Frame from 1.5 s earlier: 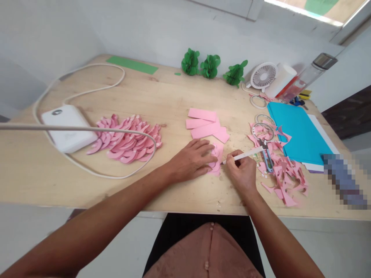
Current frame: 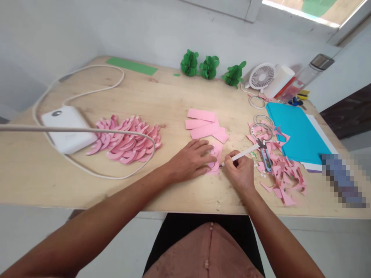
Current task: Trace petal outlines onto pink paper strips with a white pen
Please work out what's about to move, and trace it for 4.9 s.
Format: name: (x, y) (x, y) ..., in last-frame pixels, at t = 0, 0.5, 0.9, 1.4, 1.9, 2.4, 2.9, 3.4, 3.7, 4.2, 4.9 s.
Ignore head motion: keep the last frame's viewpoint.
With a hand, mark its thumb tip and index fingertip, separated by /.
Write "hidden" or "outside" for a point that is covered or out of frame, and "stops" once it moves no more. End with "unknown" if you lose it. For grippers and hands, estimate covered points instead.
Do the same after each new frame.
white pen: (241, 154) (242, 156) (243, 156) (239, 163) (234, 164) (236, 164) (235, 161) (235, 166) (234, 171) (233, 173) (232, 174)
right hand: (227, 158)/(226, 165) (227, 156)/(225, 162) (225, 155)/(222, 160) (222, 158)/(218, 159) (220, 160)/(216, 161) (221, 159)/(217, 161) (216, 165)/(217, 167) (215, 167)/(216, 171) (215, 171)/(216, 172) (214, 172)/(214, 175) (214, 173)/(213, 175)

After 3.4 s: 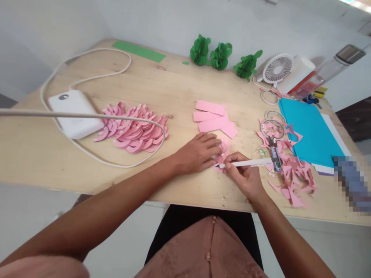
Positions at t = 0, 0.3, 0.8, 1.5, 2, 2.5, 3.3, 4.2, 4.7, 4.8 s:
white pen: (245, 163) (244, 169) (243, 170) (242, 171) (242, 171) (241, 172) (242, 172) (244, 171) (247, 169) (247, 169)

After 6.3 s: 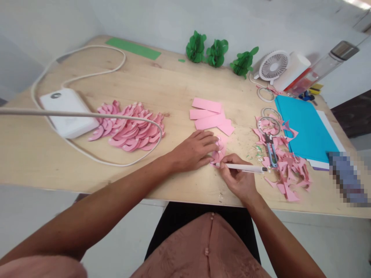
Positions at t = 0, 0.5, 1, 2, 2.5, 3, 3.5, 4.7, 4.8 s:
white pen: (240, 167) (243, 165) (252, 162) (240, 166) (247, 161) (247, 162) (244, 165) stops
right hand: (221, 165)/(220, 168) (225, 164)/(224, 168) (231, 157)/(229, 158) (227, 159)/(222, 155) (229, 159)/(227, 161) (230, 161)/(228, 165) (225, 164)/(224, 168) stops

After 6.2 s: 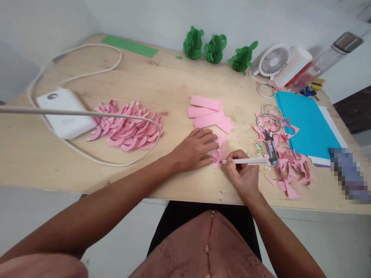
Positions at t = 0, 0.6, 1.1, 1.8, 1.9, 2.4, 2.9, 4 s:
right hand: (228, 160)/(227, 164) (230, 158)/(229, 162) (231, 158)/(229, 162) (231, 157)/(230, 160) (231, 157)/(230, 160) (232, 156)/(229, 159) (232, 155)/(230, 158) (230, 154)/(228, 156)

